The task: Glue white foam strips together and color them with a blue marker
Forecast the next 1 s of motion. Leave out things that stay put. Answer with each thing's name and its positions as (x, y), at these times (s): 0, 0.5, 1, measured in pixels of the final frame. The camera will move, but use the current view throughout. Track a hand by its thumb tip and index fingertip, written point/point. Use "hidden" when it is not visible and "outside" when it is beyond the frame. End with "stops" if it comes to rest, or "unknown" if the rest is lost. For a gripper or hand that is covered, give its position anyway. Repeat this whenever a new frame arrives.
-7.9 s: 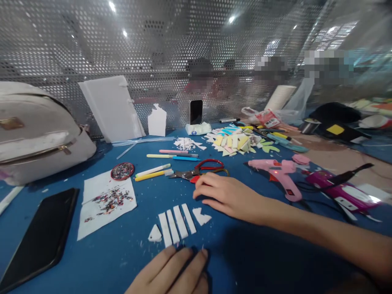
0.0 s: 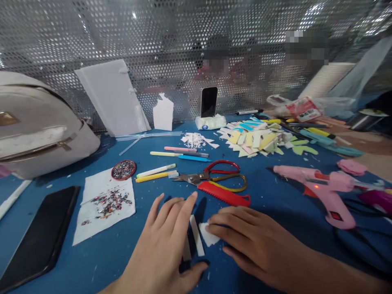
left hand: (192, 250)/(198, 196) (189, 249)/(200, 194) outside/(210, 254)

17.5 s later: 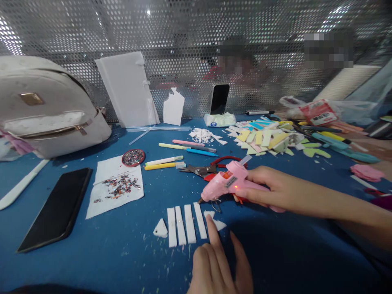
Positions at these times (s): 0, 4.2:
left hand: (217, 249)/(230, 235) (242, 265)/(231, 237)

